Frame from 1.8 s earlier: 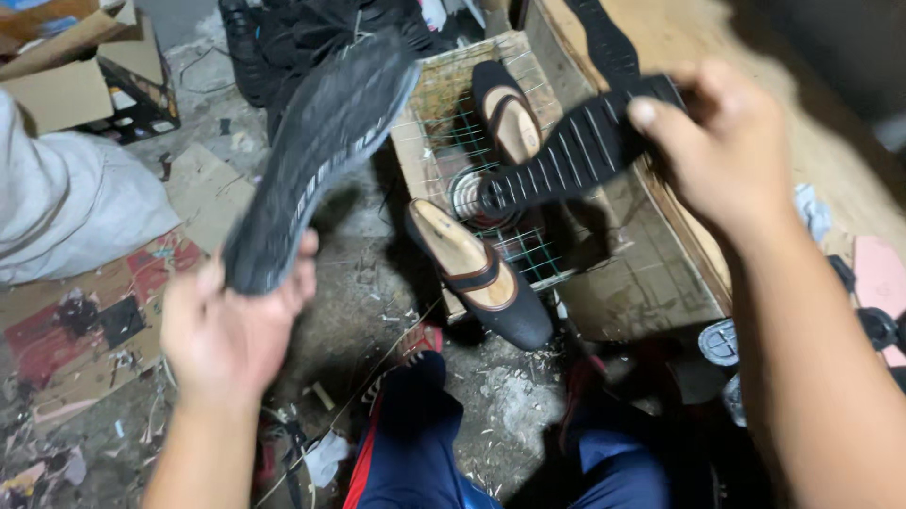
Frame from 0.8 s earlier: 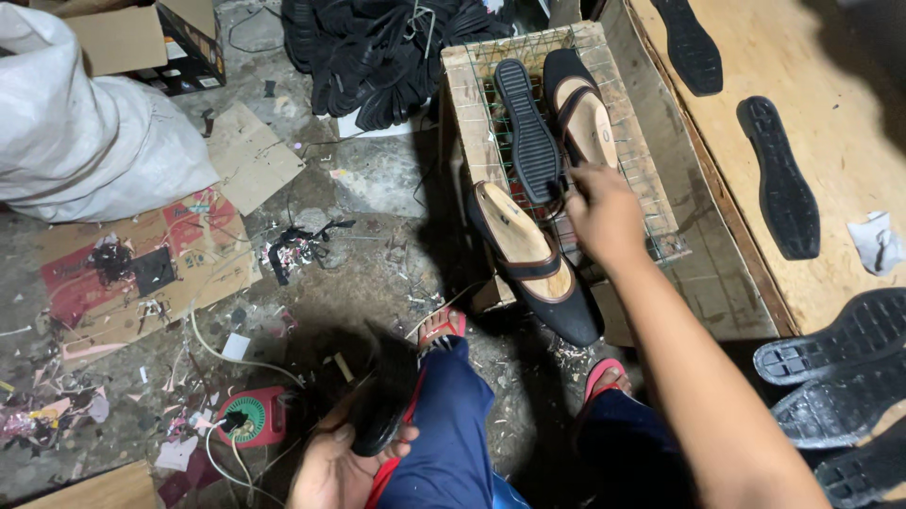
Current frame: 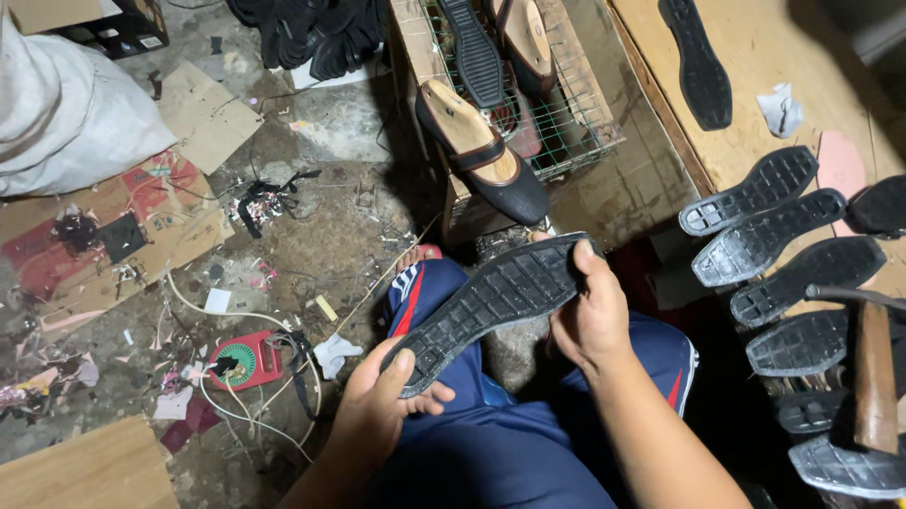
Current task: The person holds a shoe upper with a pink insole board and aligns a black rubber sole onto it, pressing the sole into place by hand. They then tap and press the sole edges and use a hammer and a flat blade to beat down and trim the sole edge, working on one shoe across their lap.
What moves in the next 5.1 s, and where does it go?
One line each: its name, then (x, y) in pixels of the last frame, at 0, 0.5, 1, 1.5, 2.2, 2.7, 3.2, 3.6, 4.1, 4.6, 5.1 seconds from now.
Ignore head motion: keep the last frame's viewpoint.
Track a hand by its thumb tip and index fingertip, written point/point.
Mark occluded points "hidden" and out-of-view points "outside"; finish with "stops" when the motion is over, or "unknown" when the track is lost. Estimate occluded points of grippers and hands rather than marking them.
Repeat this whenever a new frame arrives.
black rubber sole: (488, 301) (511, 287) (643, 355) (618, 377) (586, 369) (485, 338) (490, 325) (485, 327) (456, 326) stops
black strapped shoe upper on a last: (481, 153) (481, 153) (481, 153) (470, 133) (398, 286) (415, 298) (418, 300) (415, 304) (408, 301) stops
left hand: (406, 352)/(431, 344) (418, 344)/(437, 325) (526, 269)/(551, 223) (504, 188)/(525, 136) (383, 246)/(381, 188) (401, 292)/(422, 217) (380, 295)/(439, 218) (404, 286)/(433, 232) (437, 324)/(437, 245) (431, 311)/(433, 244) (432, 307)/(436, 249)
right hand: (584, 243)/(539, 240) (601, 254)/(569, 237) (632, 350)/(611, 337) (621, 400)/(578, 389) (612, 385)/(609, 350) (511, 341)/(509, 322) (507, 321)/(497, 296) (507, 330)/(506, 309) (499, 327)/(498, 305) (495, 326)/(494, 301) (493, 327)/(489, 304)

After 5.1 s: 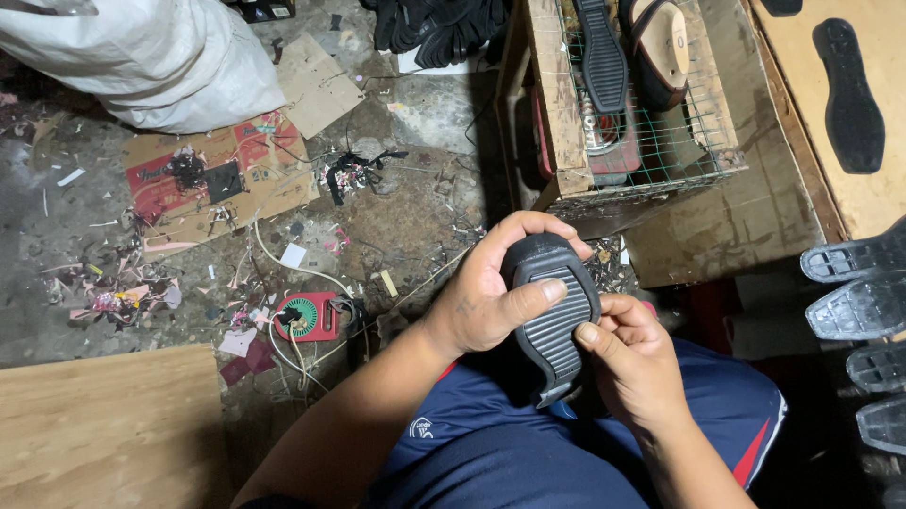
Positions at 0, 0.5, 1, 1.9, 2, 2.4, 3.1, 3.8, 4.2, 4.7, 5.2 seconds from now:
black rubber sole: (552, 318) (507, 321) (489, 319) (486, 240) (486, 244) (480, 246) (595, 315) (640, 473) (643, 459) (622, 461) (598, 450)
black strapped shoe upper on a last: (528, 283) (497, 302) (480, 304) (474, 269) (474, 272) (470, 273) (577, 340) (637, 433) (643, 422) (634, 425) (605, 407)
left hand: (556, 290)/(566, 235) (488, 280)/(502, 232) (468, 286)/(475, 240) (437, 173)/(438, 177) (434, 176)/(436, 179) (435, 192)/(432, 187) (516, 291)/(512, 274) (540, 475)/(574, 413) (569, 476)/(587, 408) (709, 398)/(714, 376) (676, 362)/(689, 384)
right hand: (586, 330)/(584, 306) (538, 363)/(545, 321) (520, 340)/(529, 319) (565, 294)/(551, 289) (564, 295)/(551, 290) (557, 297)/(547, 292) (702, 369)/(705, 336) (744, 507)/(765, 477) (726, 482)/(741, 452) (712, 490)/(729, 456) (654, 471)/(682, 434)

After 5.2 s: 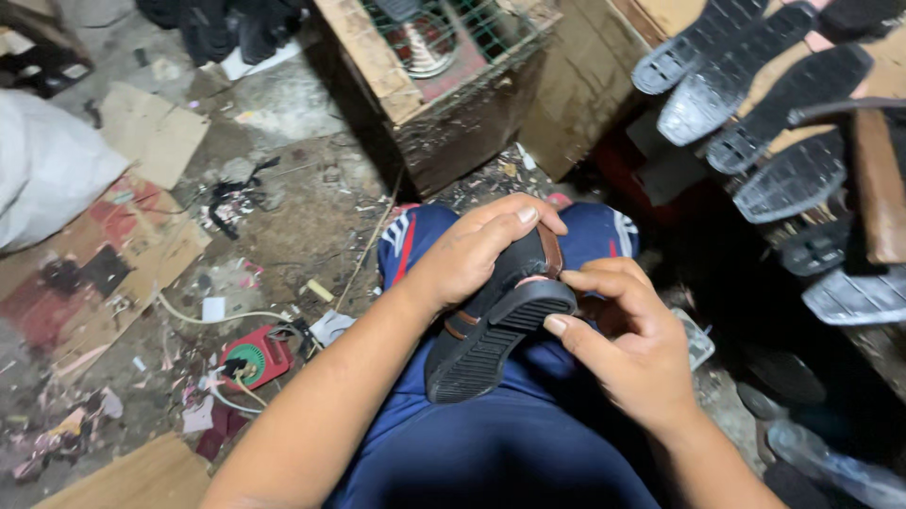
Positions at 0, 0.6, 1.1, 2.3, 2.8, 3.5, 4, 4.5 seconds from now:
black rubber sole: (498, 336) (490, 327) (472, 338) (506, 316) (505, 319) (484, 328) (469, 331) (459, 336)
black strapped shoe upper on a last: (490, 293) (474, 292) (490, 260) (482, 285) (490, 290) (481, 305) (476, 302) (468, 302)
left hand: (531, 216)/(558, 232) (507, 212)/(538, 222) (521, 302)/(523, 221) (509, 333)/(496, 254) (514, 335)/(508, 259) (477, 341)/(487, 282) (466, 344)/(474, 293) (434, 333)/(442, 295)
right hand: (557, 329)/(565, 282) (542, 298)/(550, 259) (537, 295)/(545, 265) (520, 334)/(522, 273) (520, 333)/(530, 304) (497, 351)/(511, 305) (477, 347)/(494, 316) (485, 356)/(501, 303)

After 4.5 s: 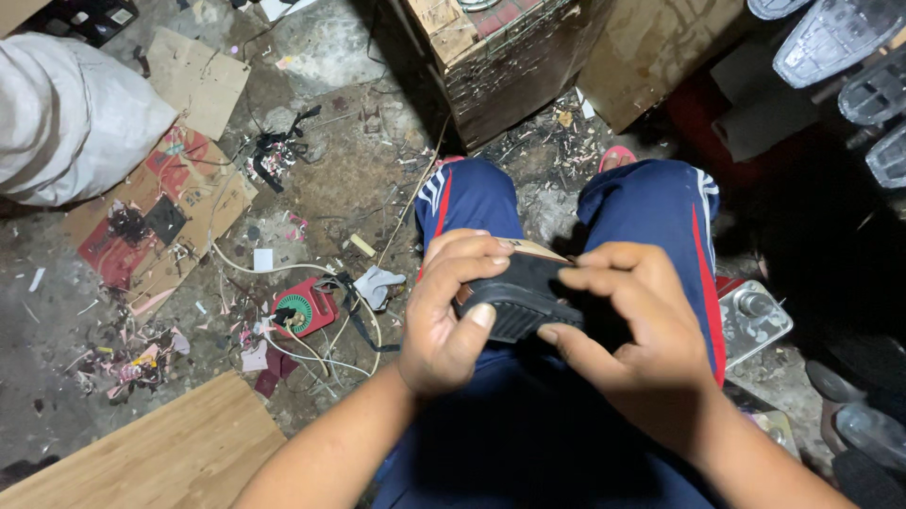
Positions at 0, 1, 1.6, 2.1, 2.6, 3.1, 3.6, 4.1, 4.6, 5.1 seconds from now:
black rubber sole: (517, 314) (530, 285) (537, 289) (532, 285) (527, 289) (524, 286) (518, 277) (544, 284) (554, 278) (555, 279)
black strapped shoe upper on a last: (528, 276) (527, 251) (534, 249) (526, 249) (516, 253) (519, 251) (515, 241) (542, 243) (553, 237) (554, 238)
left hand: (489, 309)/(499, 267) (453, 272)/(451, 249) (457, 269)/(456, 244) (462, 271)/(467, 243) (477, 287)/(468, 251) (480, 285)/(471, 256) (466, 265)/(465, 239) (490, 279)/(506, 238) (552, 275)/(540, 217) (555, 267)/(539, 220)
right hand: (544, 336)/(567, 279) (512, 293)/(522, 252) (540, 288)/(551, 267) (517, 291)/(523, 259) (504, 283)/(518, 264) (510, 281)/(525, 242) (539, 284)/(548, 234) (589, 278)/(600, 237) (597, 271)/(613, 248) (595, 268)/(611, 245)

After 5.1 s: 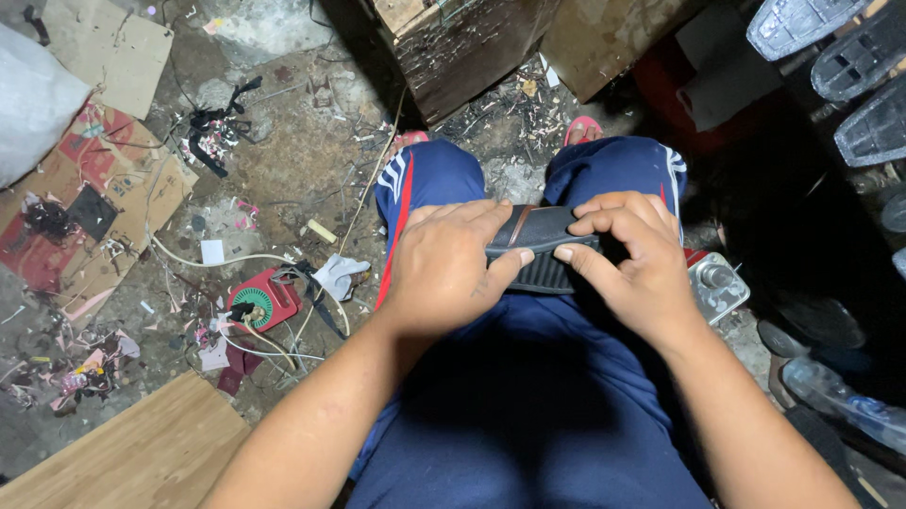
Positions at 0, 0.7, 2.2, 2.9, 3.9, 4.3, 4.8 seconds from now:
black rubber sole: (524, 270) (531, 280) (504, 277) (496, 283) stops
black strapped shoe upper on a last: (521, 226) (533, 242) (512, 244) (512, 251) (516, 251) stops
left hand: (523, 259)/(505, 206) (510, 287)/(515, 219) (507, 274)/(502, 255) (518, 284)/(531, 246) (547, 281)/(539, 253) stops
right hand: (564, 255)/(581, 231) (568, 272)/(604, 221) (531, 272)/(552, 259) (572, 297)/(595, 255) (565, 294)/(594, 253) (582, 298)/(603, 275) (569, 310)/(594, 272)

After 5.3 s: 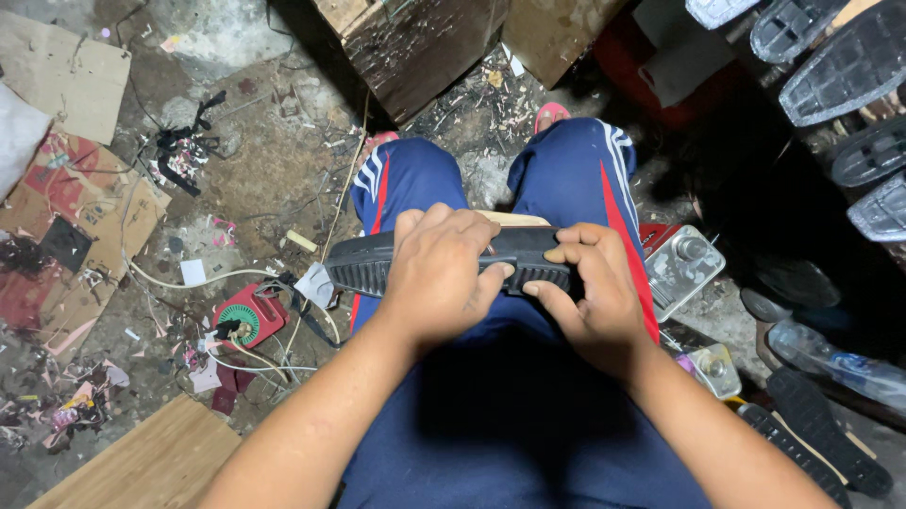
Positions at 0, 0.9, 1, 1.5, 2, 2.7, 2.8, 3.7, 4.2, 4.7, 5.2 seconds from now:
left hand: (502, 273)/(498, 240) (499, 278)/(504, 266) (504, 282)/(505, 268) (517, 280)/(505, 257) (520, 283)/(500, 260) (517, 283)/(499, 259) (518, 284)/(498, 260) (490, 275)/(487, 229) (503, 274)/(492, 251) (497, 268)/(487, 244) (432, 276)/(420, 224)
right hand: (529, 289)/(556, 251) (529, 299)/(549, 257) (528, 299)/(544, 259) (539, 289)/(570, 244) (542, 285)/(562, 258) (541, 287)/(562, 263) (541, 284)/(571, 260) (519, 285)/(525, 247) (518, 280)/(541, 242) (523, 284)/(534, 232) (516, 273)/(520, 230)

